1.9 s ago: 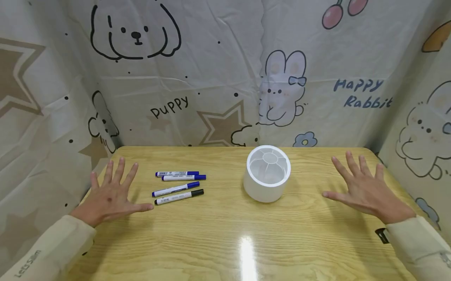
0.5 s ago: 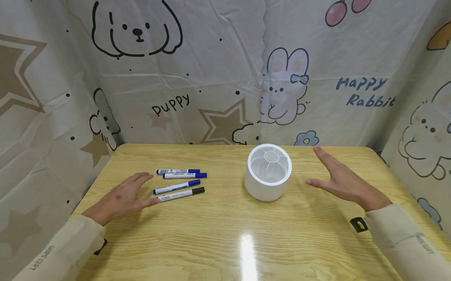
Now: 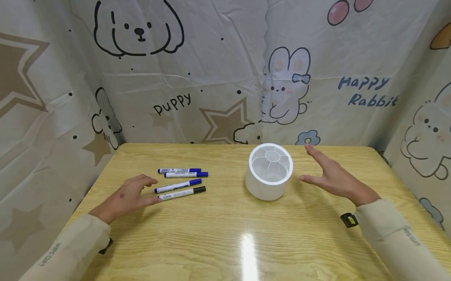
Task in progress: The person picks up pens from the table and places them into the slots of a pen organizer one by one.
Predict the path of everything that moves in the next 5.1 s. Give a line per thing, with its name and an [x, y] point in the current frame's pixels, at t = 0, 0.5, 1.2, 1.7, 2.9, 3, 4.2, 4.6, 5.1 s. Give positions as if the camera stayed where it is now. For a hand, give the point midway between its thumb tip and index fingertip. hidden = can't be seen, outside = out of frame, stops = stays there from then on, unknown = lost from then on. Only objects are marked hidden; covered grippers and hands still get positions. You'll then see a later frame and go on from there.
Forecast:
white marker with black cap: [182, 194] [182, 194] [182, 194] [182, 194] [183, 185] [183, 185] [197, 160] [204, 154] [217, 144]
left hand: [162, 189] [165, 193] [167, 197] [166, 199] [166, 181] [166, 180] [182, 153] [187, 148] [200, 138]
right hand: [299, 159] [288, 158] [281, 160] stops

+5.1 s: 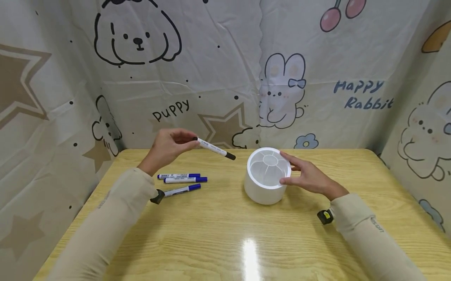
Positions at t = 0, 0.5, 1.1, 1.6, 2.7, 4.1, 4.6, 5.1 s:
white marker with black cap: [215, 148] [227, 144] [237, 140] [244, 139] [268, 148] stops
left hand: [198, 143] [210, 138] [220, 133] [228, 132] [247, 135] [195, 160] [184, 169] [168, 180]

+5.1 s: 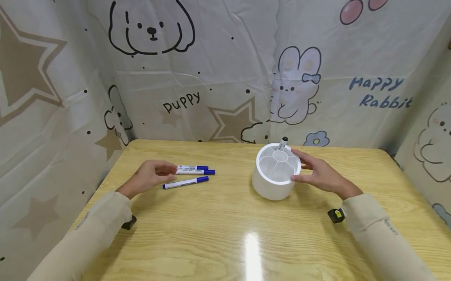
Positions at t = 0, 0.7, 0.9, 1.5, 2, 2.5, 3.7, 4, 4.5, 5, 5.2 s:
white marker with blue cap: [185, 183] [185, 183] [186, 183] [186, 183] [185, 181] [185, 175] [192, 158] [201, 155] [208, 149] [216, 145] [219, 143]
left hand: [178, 172] [173, 182] [173, 184] [172, 184] [171, 180] [171, 171] [183, 148] [190, 144] [197, 138] [204, 134] [207, 132]

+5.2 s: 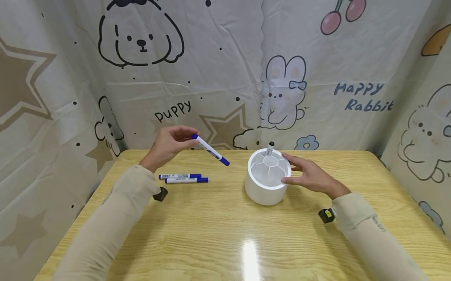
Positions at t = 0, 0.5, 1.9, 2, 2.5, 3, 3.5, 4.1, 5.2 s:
white marker with blue cap: [211, 150] [220, 146] [242, 152] [243, 152] [260, 155] stops
left hand: [198, 139] [207, 136] [234, 141] [235, 141] [236, 145] [222, 151] [211, 156] [198, 160] [176, 170]

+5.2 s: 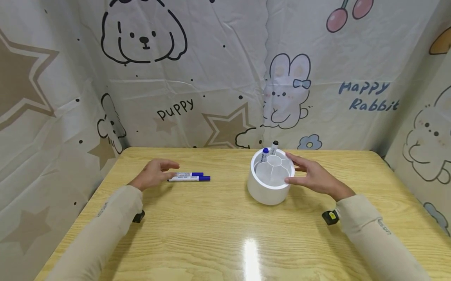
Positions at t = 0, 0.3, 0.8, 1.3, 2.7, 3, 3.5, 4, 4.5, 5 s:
white marker with blue cap: [183, 174] [183, 174] [183, 174] [181, 175] [184, 166] [193, 164] [204, 159] [213, 156] [221, 154] [230, 154]
left hand: [178, 169] [175, 171] [172, 172] [170, 174] [170, 163] [178, 160] [189, 155] [195, 151] [203, 148] [213, 146]

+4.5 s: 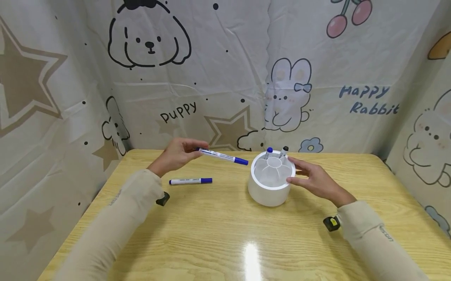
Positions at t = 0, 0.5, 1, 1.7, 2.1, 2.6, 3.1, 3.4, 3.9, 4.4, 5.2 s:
white marker with blue cap: [223, 156] [233, 156] [238, 157] [243, 157] [246, 158] [250, 161] [256, 164] stops
left hand: [206, 150] [215, 147] [223, 147] [231, 145] [240, 146] [244, 148] [232, 151] [220, 153] [194, 165] [180, 174] [178, 178]

